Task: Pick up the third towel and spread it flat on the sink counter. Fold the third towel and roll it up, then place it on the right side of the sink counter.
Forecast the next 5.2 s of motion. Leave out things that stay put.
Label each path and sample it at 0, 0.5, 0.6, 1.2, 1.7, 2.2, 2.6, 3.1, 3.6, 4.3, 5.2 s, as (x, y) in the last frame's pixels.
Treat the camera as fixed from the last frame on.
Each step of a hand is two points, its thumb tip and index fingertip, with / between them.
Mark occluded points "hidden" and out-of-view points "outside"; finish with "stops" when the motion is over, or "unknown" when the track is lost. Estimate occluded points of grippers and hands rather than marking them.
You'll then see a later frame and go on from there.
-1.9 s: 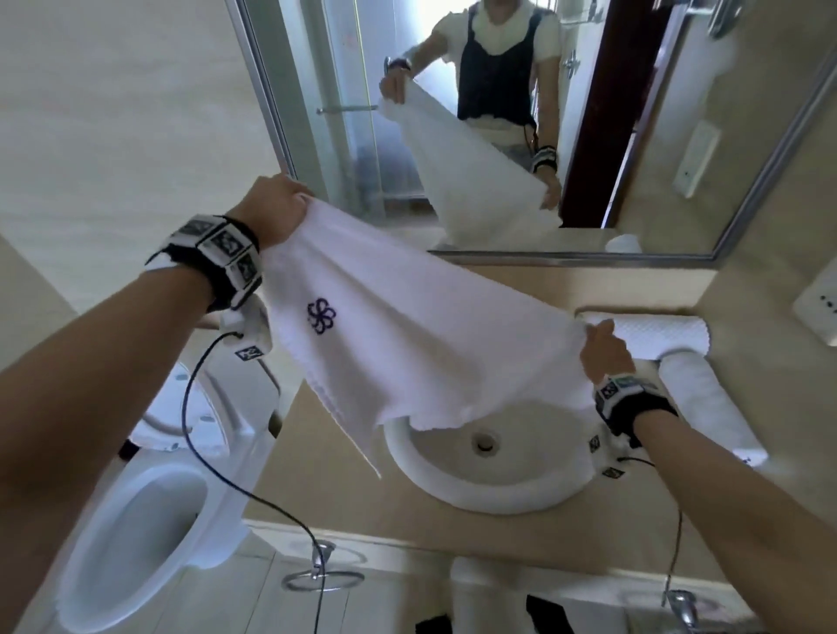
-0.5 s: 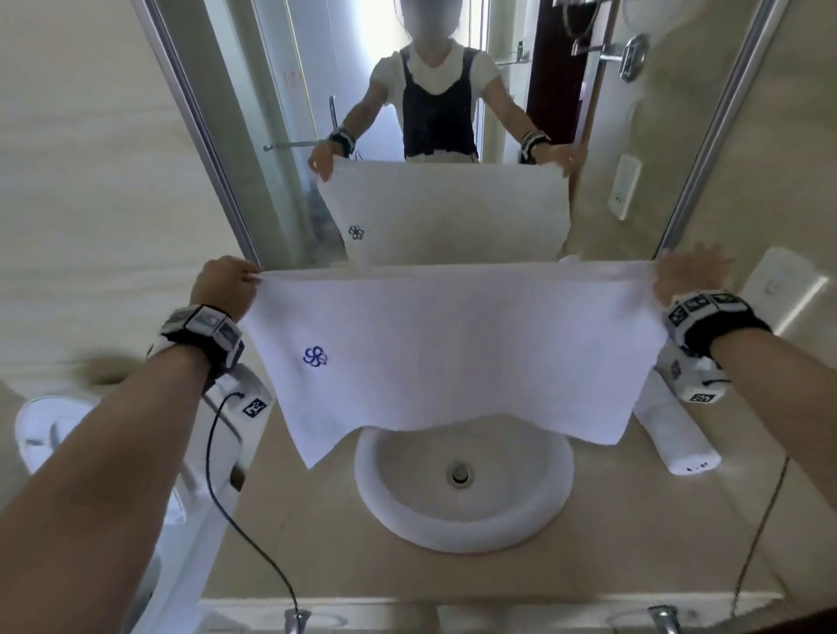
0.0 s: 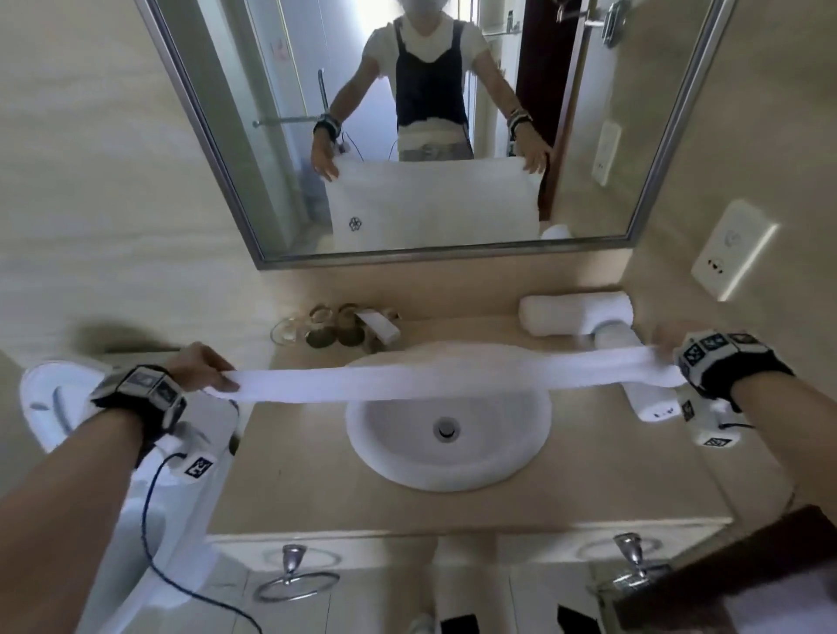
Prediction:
white towel with blue flower logo: (447, 378) (457, 471) (454, 461) (432, 434) (442, 435) (442, 435) (445, 397) (442, 408) (442, 410) (466, 434) (441, 433)
left hand: (232, 388)/(234, 383) (237, 489)/(237, 487) (249, 453)/(242, 454) (309, 376)/(297, 384) (333, 375)/(324, 378) (330, 377)/(320, 387) (306, 379)/(301, 385) (333, 414)/(313, 429) (316, 436)/(307, 443) (330, 513)/(317, 531) (344, 429)/(338, 424)

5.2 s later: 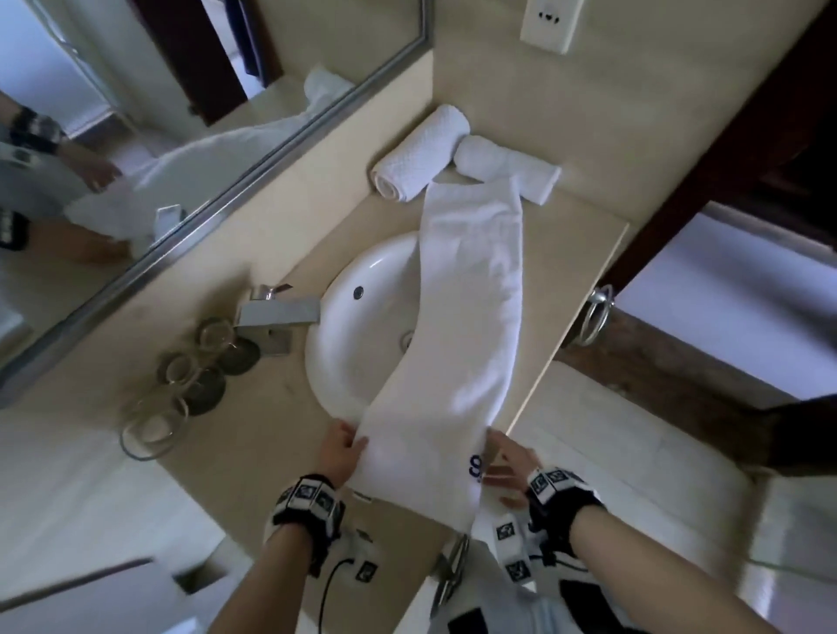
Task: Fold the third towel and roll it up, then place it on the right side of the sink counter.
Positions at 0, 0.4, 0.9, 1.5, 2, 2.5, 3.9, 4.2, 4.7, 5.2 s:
white towel with blue flower logo: (458, 346) (459, 348) (461, 355) (463, 344) (467, 340) (470, 335) (476, 322) (480, 323) (477, 318) (475, 315)
left hand: (366, 438)/(357, 441) (353, 454)/(379, 450) (342, 488)/(377, 464) (382, 447)/(380, 444) (387, 447)/(382, 456) (387, 444)/(398, 440) (406, 407)/(392, 397) (413, 429)/(414, 399) (414, 399)/(412, 400) (416, 389)/(403, 388)
right hand: (484, 426)/(490, 455) (484, 461)/(488, 452) (508, 512)/(477, 472) (494, 467)/(491, 467) (503, 472)/(504, 472) (508, 479)/(500, 466) (504, 426)/(513, 425) (499, 426)/(504, 433) (516, 458)/(508, 434) (513, 402)/(519, 426)

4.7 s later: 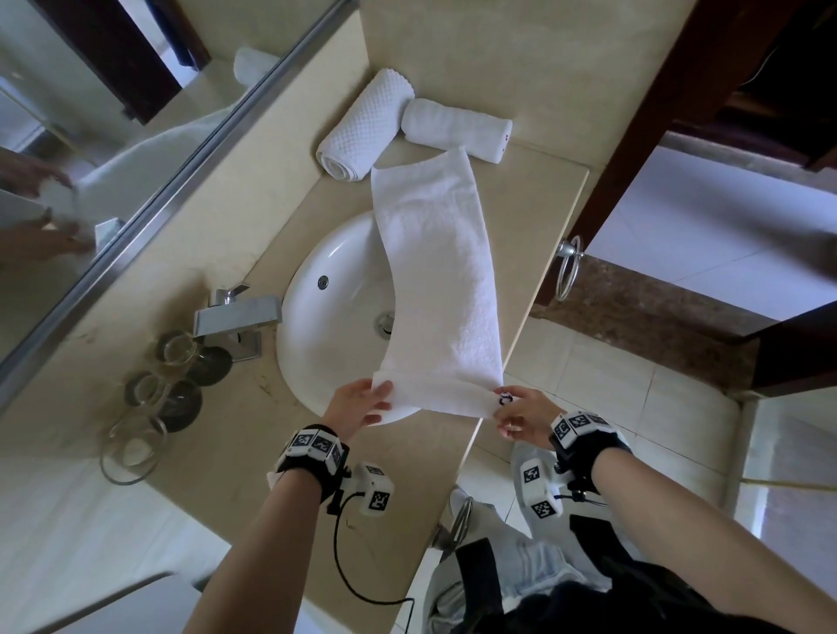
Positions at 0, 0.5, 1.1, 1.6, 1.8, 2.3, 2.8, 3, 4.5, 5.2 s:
white towel with blue flower logo: (442, 290) (440, 288) (439, 283) (439, 280) (439, 279) (438, 273) (440, 272) (441, 271) (464, 212) (499, 208)
left hand: (389, 381)/(389, 382) (391, 371)/(379, 372) (406, 366)/(401, 372) (407, 349)/(397, 365) (402, 351)/(397, 368) (397, 335)/(397, 342) (400, 325)/(395, 326) (420, 333)/(416, 325) (482, 245)/(476, 247) (529, 222)/(522, 242)
right hand: (498, 423)/(488, 401) (490, 369)/(498, 392) (487, 363)/(494, 372) (499, 376)/(494, 346) (491, 364)/(490, 347) (492, 340)/(496, 342) (505, 314)/(502, 309) (503, 314)/(506, 317) (533, 210)/(530, 203) (537, 191)/(549, 198)

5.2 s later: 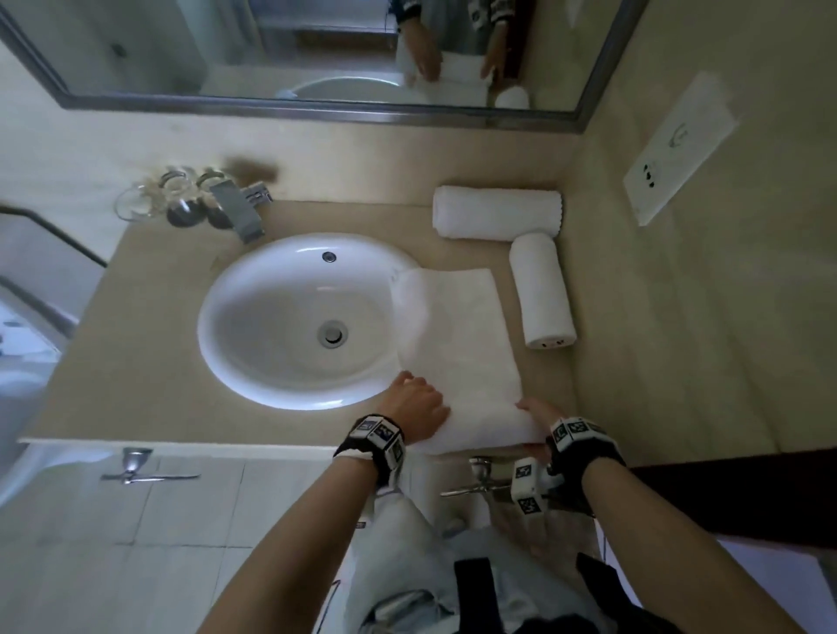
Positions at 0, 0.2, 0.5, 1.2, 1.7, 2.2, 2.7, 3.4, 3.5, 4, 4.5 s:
white towel with blue flower logo: (460, 369) (460, 372) (460, 367) (450, 353) (472, 356) (462, 367) (462, 367) (461, 358) (462, 355) (465, 347) (469, 343)
left hand: (445, 403)/(432, 408) (423, 407)/(403, 397) (472, 431)/(462, 390) (448, 381)/(446, 378) (445, 422)/(474, 369) (439, 419)/(446, 389) (429, 420)/(437, 389) (452, 403)/(457, 376) (456, 387)/(456, 372) (458, 359)/(463, 345) (461, 356)/(454, 344)
right hand: (513, 403)/(518, 421) (512, 403)/(522, 416) (519, 401)/(529, 408) (498, 400)/(476, 368) (482, 403)/(487, 378) (491, 360)/(486, 357) (485, 368)/(482, 351) (456, 393)/(465, 383) (464, 382)/(466, 374) (464, 375)/(468, 350) (476, 367)/(477, 323)

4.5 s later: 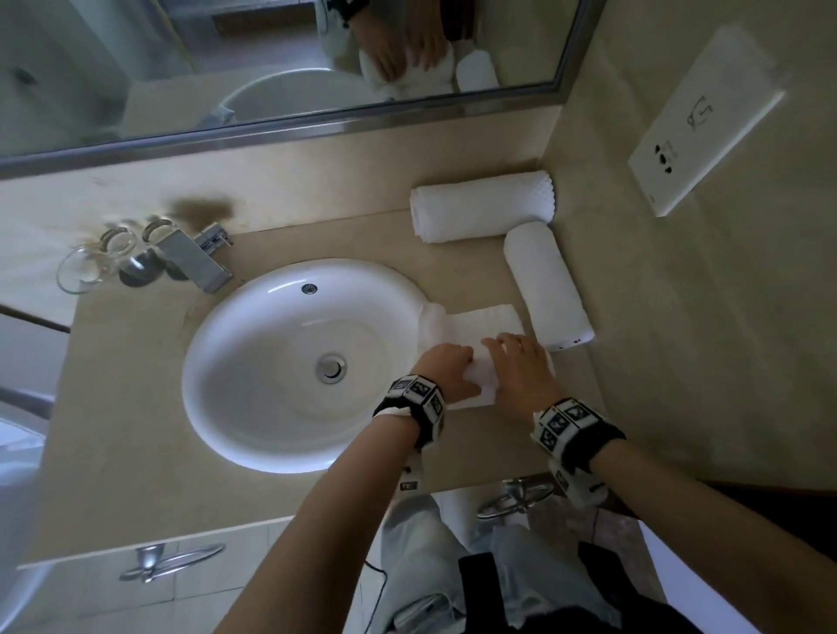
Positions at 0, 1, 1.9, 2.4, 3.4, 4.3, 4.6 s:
white towel with blue flower logo: (481, 363) (497, 400) (513, 383) (515, 370) stops
smooth white rolled towel: (547, 285) (547, 285) (547, 285) (547, 285) (504, 299) (496, 249) (495, 248)
left hand: (476, 381)/(466, 367) (492, 428)/(465, 372) (491, 417)/(508, 364) (480, 400)/(503, 345) (454, 293)/(473, 243) (461, 275)/(492, 237) (495, 311)/(506, 267)
right hand: (493, 390)/(486, 340) (520, 432)/(515, 387) (516, 392)/(520, 356) (534, 406)/(528, 367) (526, 322)/(497, 267) (529, 266)/(524, 239) (516, 260)/(518, 221)

